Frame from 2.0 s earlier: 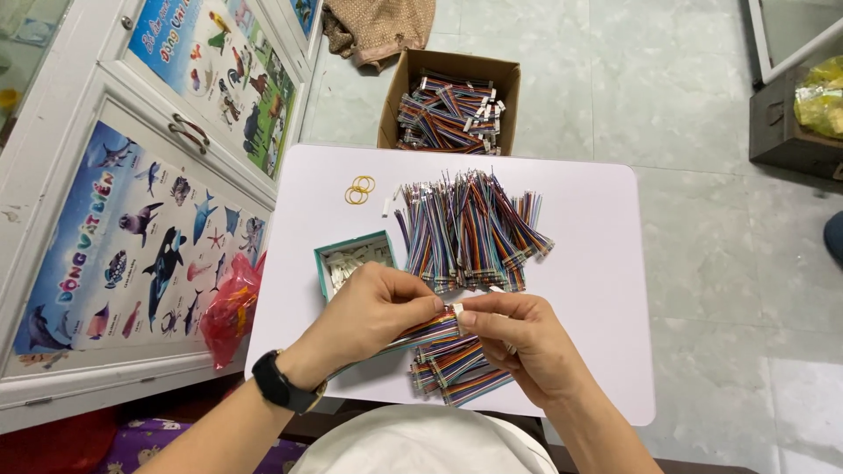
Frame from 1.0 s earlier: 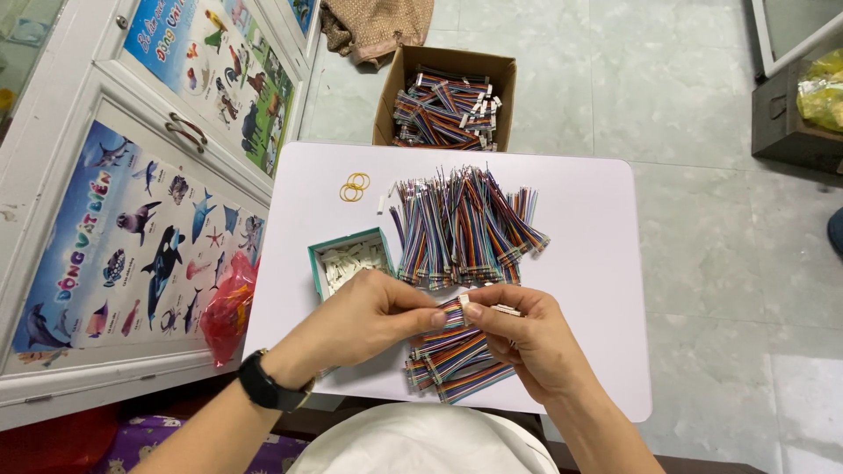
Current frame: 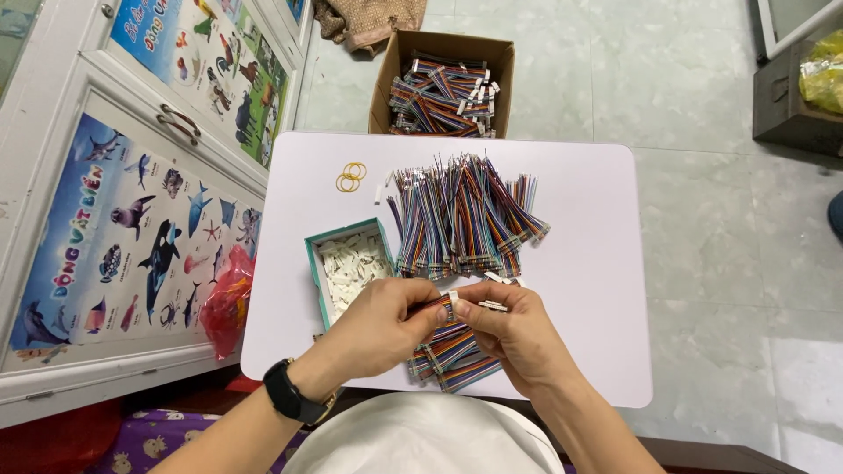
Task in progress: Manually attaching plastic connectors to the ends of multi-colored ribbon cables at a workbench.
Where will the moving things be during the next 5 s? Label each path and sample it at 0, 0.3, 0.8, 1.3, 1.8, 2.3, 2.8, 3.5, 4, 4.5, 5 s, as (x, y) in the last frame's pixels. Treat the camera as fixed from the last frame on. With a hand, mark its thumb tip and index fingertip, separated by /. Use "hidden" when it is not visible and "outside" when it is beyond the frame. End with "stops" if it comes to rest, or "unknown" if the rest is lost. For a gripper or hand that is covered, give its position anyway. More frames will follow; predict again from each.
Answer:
multi-colored ribbon cable: (419, 313) (427, 341) hidden hidden hidden hidden hidden hidden hidden hidden hidden
multi-colored ribbon cable: hidden hidden hidden hidden (420, 298) (405, 325) (405, 337) (398, 340) (397, 346) stops
white plastic connector: (453, 300) (491, 317) hidden hidden hidden hidden hidden hidden hidden hidden hidden
left hand: (440, 316)/(434, 334) (441, 301)/(438, 307) (398, 264)/(392, 264) (452, 293)/(452, 286) (423, 284)/(435, 288) (430, 263)/(440, 266) (446, 293)/(449, 297) (438, 295)/(440, 303) (435, 298)/(440, 304) (437, 302)/(437, 314) (438, 303)/(440, 313)
right hand: (460, 312)/(459, 304) (496, 327)/(491, 324) (479, 290)/(475, 303) (478, 291)/(483, 315) (430, 335)/(438, 355) (468, 292)/(453, 296) (465, 259)/(452, 278) (459, 256)/(466, 312) (453, 260)/(450, 295) (451, 260)/(469, 321) (453, 260)/(462, 327)

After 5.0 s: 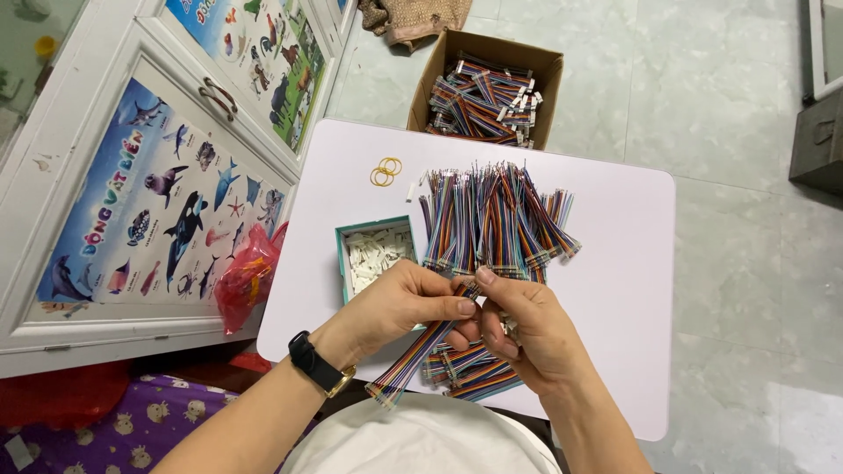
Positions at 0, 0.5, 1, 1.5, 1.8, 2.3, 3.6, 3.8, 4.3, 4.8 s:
multi-colored ribbon cable: (420, 348) (420, 341) (411, 353) (412, 342) (414, 354) (409, 357) (394, 350) (394, 348) stops
white plastic connector: hidden hidden hidden hidden (487, 305) (472, 317) (475, 328) (475, 329) (474, 322) (471, 319)
handful of white plastic connectors: (508, 325) (500, 324) (505, 323) (511, 321) (516, 330) (503, 348) (527, 361) (527, 362) hidden hidden
left hand: (468, 307)/(468, 317) (464, 299)/(475, 304) (465, 310)/(473, 323) (463, 301)/(473, 308) (466, 328)/(475, 334) (462, 330)/(473, 336) (456, 343)/(456, 357) stops
right hand: (488, 265)/(490, 335) (493, 274)/(478, 298) (477, 284)/(458, 290) (517, 287)/(481, 275) (501, 308)/(485, 283) (484, 314)/(468, 293) (487, 335)/(475, 329) (488, 336)/(477, 329) (486, 335)/(477, 326) (479, 330)/(475, 321)

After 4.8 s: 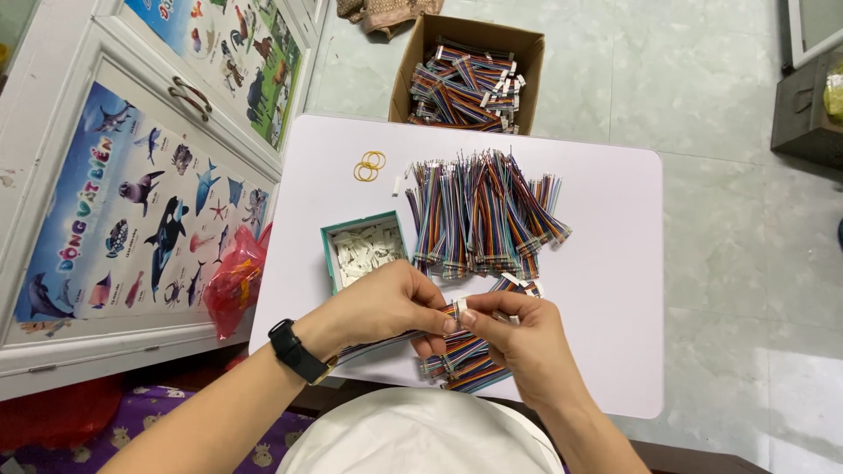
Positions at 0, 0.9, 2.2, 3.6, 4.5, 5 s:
bunch of ribbon cables with white connectors: (473, 354) (473, 354) (517, 313) (507, 90) (477, 83) (477, 83)
left hand: (450, 332)/(447, 342) (459, 310)/(448, 333) (489, 344)/(507, 275) (495, 101)/(519, 85) (820, 173)/(823, 172) unknown
right hand: (469, 320)/(465, 311) (478, 309)/(473, 299) (609, 290)/(609, 275) unknown

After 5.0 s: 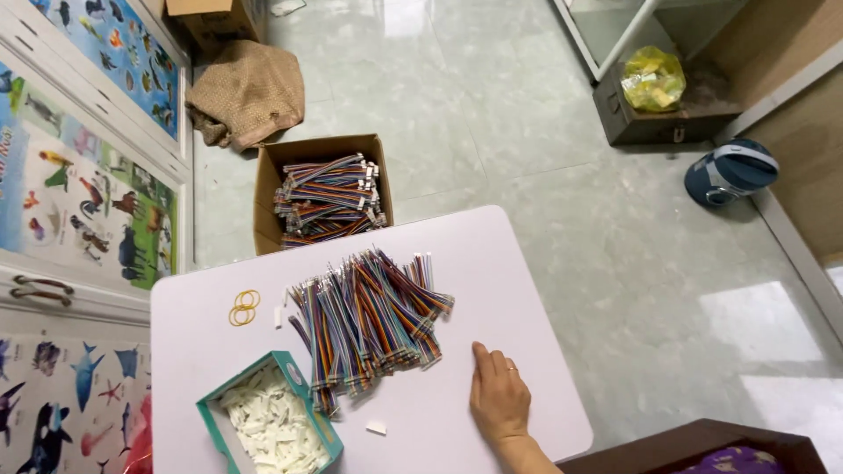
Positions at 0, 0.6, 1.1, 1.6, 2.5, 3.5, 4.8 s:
multi-colored ribbon cable: hidden hidden (419, 341) (360, 379) (317, 436) outside hidden
right hand: (483, 368)/(482, 348) (454, 322)/(469, 300) (442, 394)/(439, 395) (380, 446)/(384, 468) outside (300, 452)/(287, 466) (388, 437)/(382, 427)

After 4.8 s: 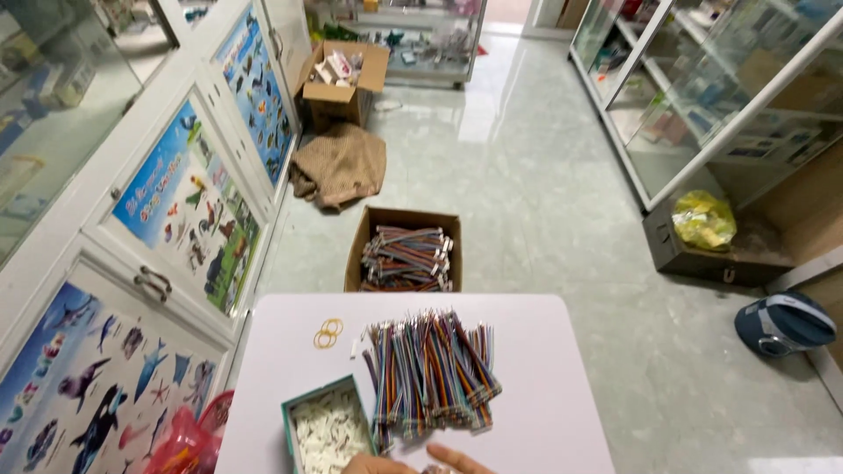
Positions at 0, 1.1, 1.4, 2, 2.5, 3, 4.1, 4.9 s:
white plastic connector: hidden outside outside outside outside outside (438, 473) (434, 457)
handful of white plastic connectors: hidden outside outside outside outside outside (482, 472) (475, 464)
left hand: outside outside outside outside outside outside outside (425, 473)/outside
right hand: (438, 466)/(433, 456) outside/(443, 472) outside/(443, 473) outside outside/(442, 471) outside outside (442, 465)/(437, 457)

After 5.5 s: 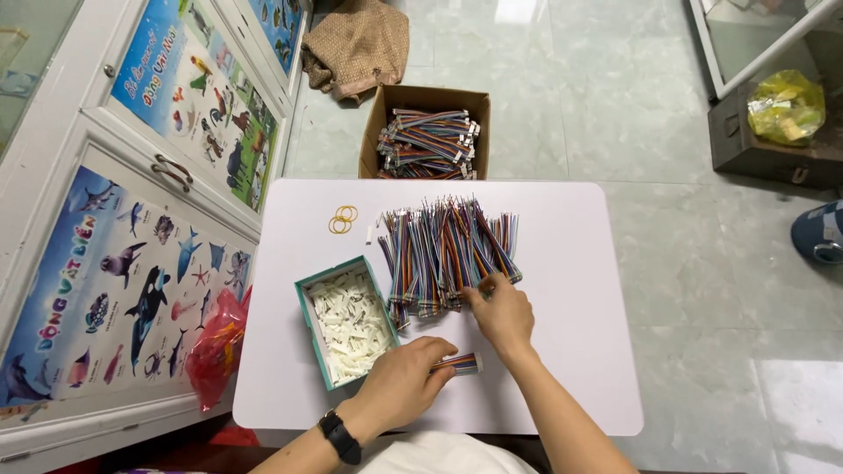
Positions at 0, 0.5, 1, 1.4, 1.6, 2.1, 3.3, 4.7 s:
multi-colored ribbon cable: hidden (494, 260) (473, 283) (452, 299) (448, 301) (430, 322) (422, 396) (409, 374)
left hand: (447, 370)/(452, 353) (448, 355)/(452, 356) (478, 324)/(483, 328) (472, 323)/(479, 329) (460, 318)/(473, 322) (412, 272)/(432, 274) (453, 359)/(444, 374) (441, 335)/(454, 338)
right hand: (470, 290)/(483, 292) (507, 278)/(512, 283) (501, 322)/(497, 327) (465, 360)/(463, 372) (465, 360)/(462, 369) (444, 388)/(438, 390) (475, 307)/(465, 342) (486, 326)/(459, 327)

